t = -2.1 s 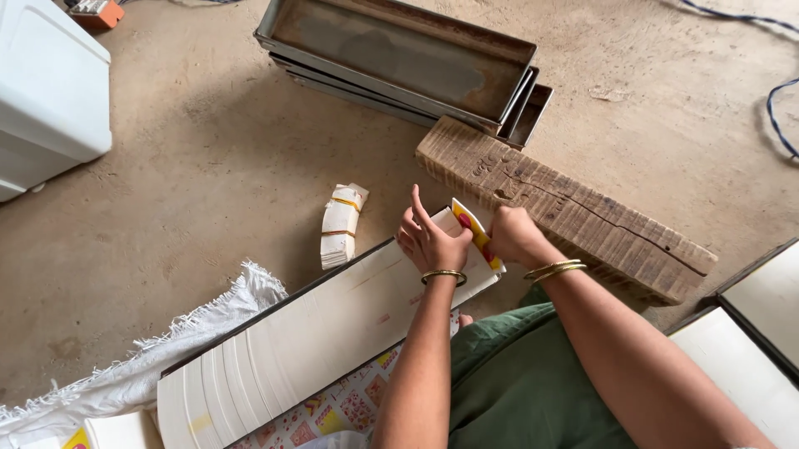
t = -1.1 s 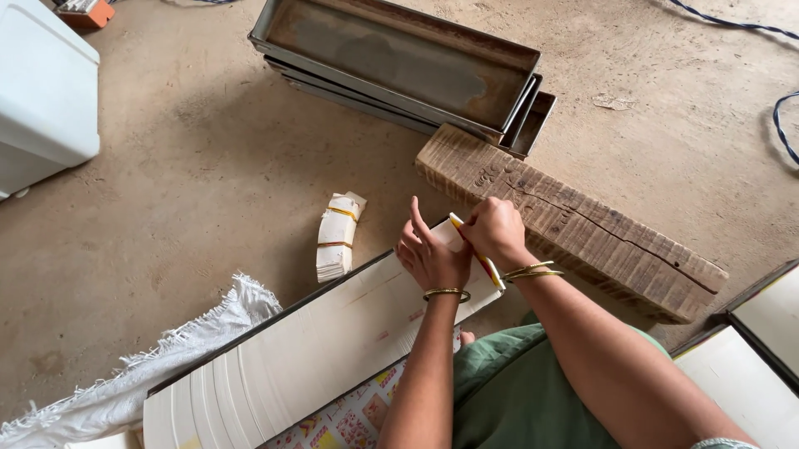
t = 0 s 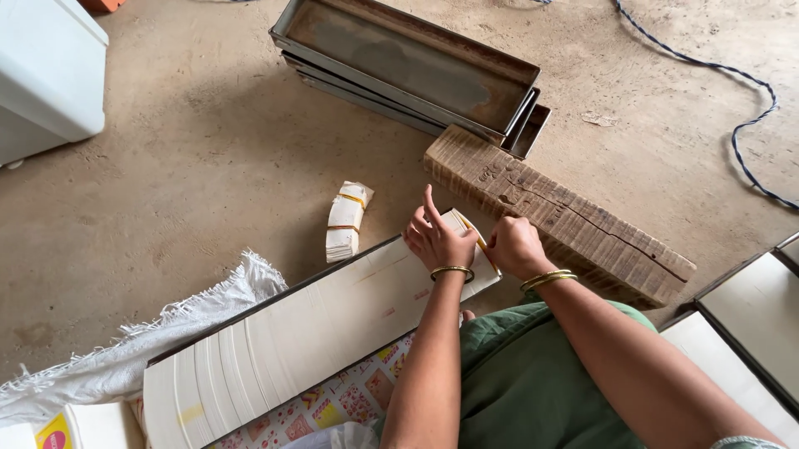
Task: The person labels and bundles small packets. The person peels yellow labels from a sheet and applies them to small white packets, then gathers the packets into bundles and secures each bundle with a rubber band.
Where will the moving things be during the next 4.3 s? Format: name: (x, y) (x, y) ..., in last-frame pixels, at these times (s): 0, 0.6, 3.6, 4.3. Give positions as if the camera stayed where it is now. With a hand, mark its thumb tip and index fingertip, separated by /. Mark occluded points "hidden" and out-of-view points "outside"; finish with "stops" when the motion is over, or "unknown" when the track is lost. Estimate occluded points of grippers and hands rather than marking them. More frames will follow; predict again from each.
left hand: (467, 230)/(426, 186) (465, 229)/(426, 186) outside outside

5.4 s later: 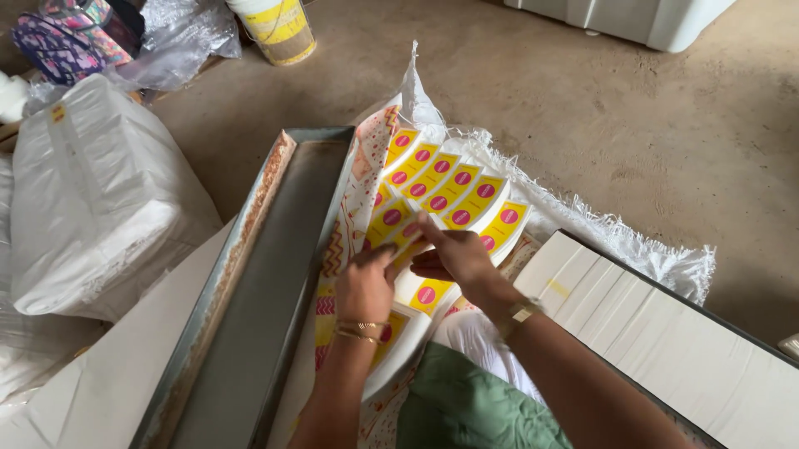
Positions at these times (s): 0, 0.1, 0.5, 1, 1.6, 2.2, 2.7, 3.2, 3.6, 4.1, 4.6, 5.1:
yellow label with pink circles: (404, 243) (402, 247) (456, 251) (507, 421) (474, 411) outside outside outside outside outside outside outside
left hand: (394, 265)/(394, 249) (395, 261)/(392, 256) (374, 269)/(386, 248) (467, 404)/(476, 399) (433, 404)/(426, 363) outside outside outside outside outside outside outside
right hand: (424, 217)/(418, 244) (410, 220)/(417, 251) (481, 238)/(483, 259) (512, 425)/(543, 389) (497, 426)/(502, 414) outside outside outside outside outside outside outside

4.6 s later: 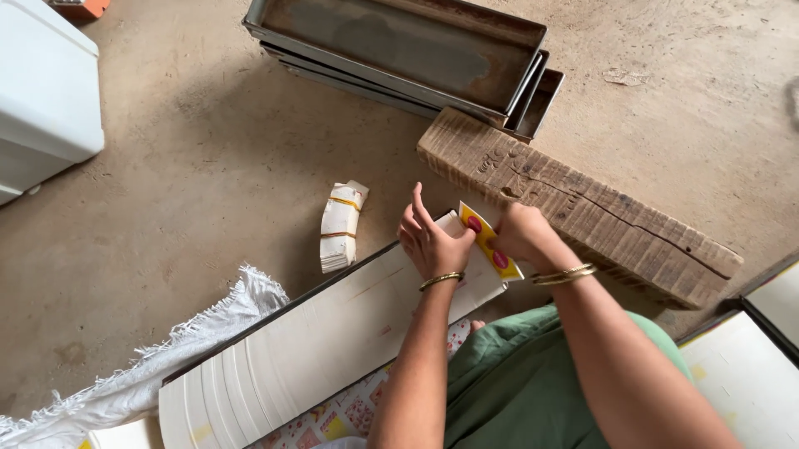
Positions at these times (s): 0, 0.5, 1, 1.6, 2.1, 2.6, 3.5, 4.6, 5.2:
left hand: (473, 230)/(415, 184) (471, 227)/(413, 184) (475, 222)/(416, 185) (471, 227)/(421, 183) (503, 247)/(432, 205) (494, 251)/(429, 202) (493, 255)/(427, 208) (494, 249)/(432, 205) (486, 248)/(423, 202)
right hand: (485, 239)/(498, 235) (494, 254)/(491, 247) (469, 219)/(474, 214) (467, 217)/(469, 210) (498, 251)/(513, 247) (497, 256)/(504, 251) (508, 252)/(514, 253) (478, 218)/(479, 216) (492, 250)/(500, 251)

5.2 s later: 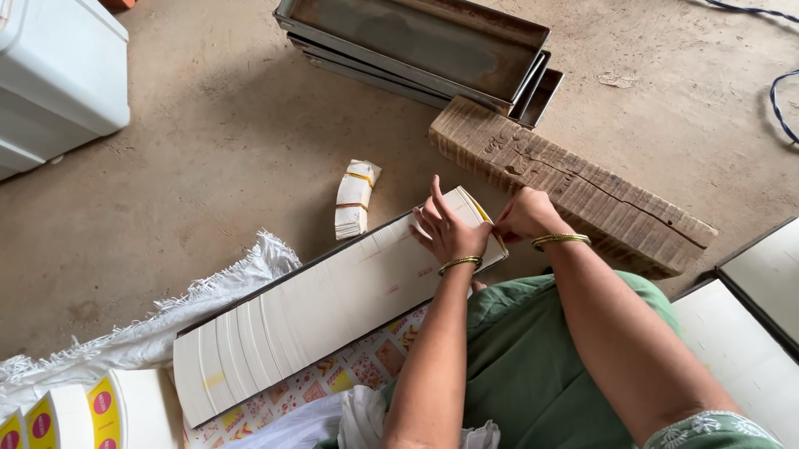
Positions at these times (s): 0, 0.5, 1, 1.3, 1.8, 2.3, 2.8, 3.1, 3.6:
rubber-banded white paper bundle: (355, 197) (355, 197) (359, 173) (436, 140) (494, 207) (443, 122) (452, 149) (480, 177) (382, 138)
left hand: (488, 224)/(432, 177) (489, 264)/(480, 222) (375, 190)/(351, 155) (450, 199)/(433, 167) (482, 234)/(488, 204) (451, 163)/(432, 138) (452, 169)/(452, 141) (477, 207)/(485, 176) (382, 178)/(372, 151)
right hand: (493, 230)/(501, 231) (525, 256)/(536, 255) (498, 161)/(505, 173) (519, 110)/(517, 124) (570, 85)/(559, 97) (556, 85)/(547, 96) (545, 92)/(534, 103) (540, 98)/(528, 112) (519, 99)/(509, 115)

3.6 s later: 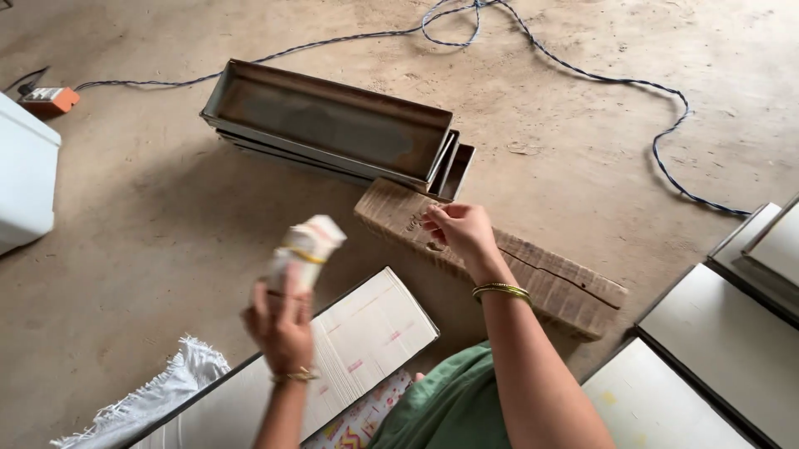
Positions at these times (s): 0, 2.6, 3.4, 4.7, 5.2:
rubber-banded white paper bundle: (301, 258) (318, 293) stops
left hand: (309, 292)/(295, 269) outside outside outside outside

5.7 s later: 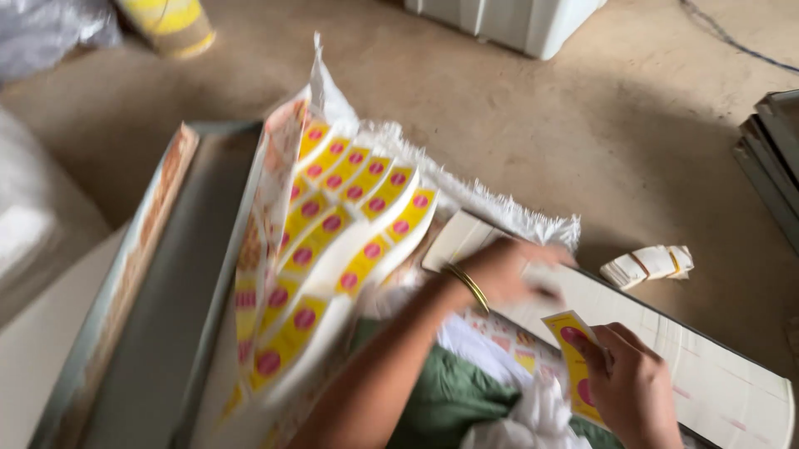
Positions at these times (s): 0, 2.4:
left hand: (546, 289)/(556, 252) (545, 341)/(541, 328)

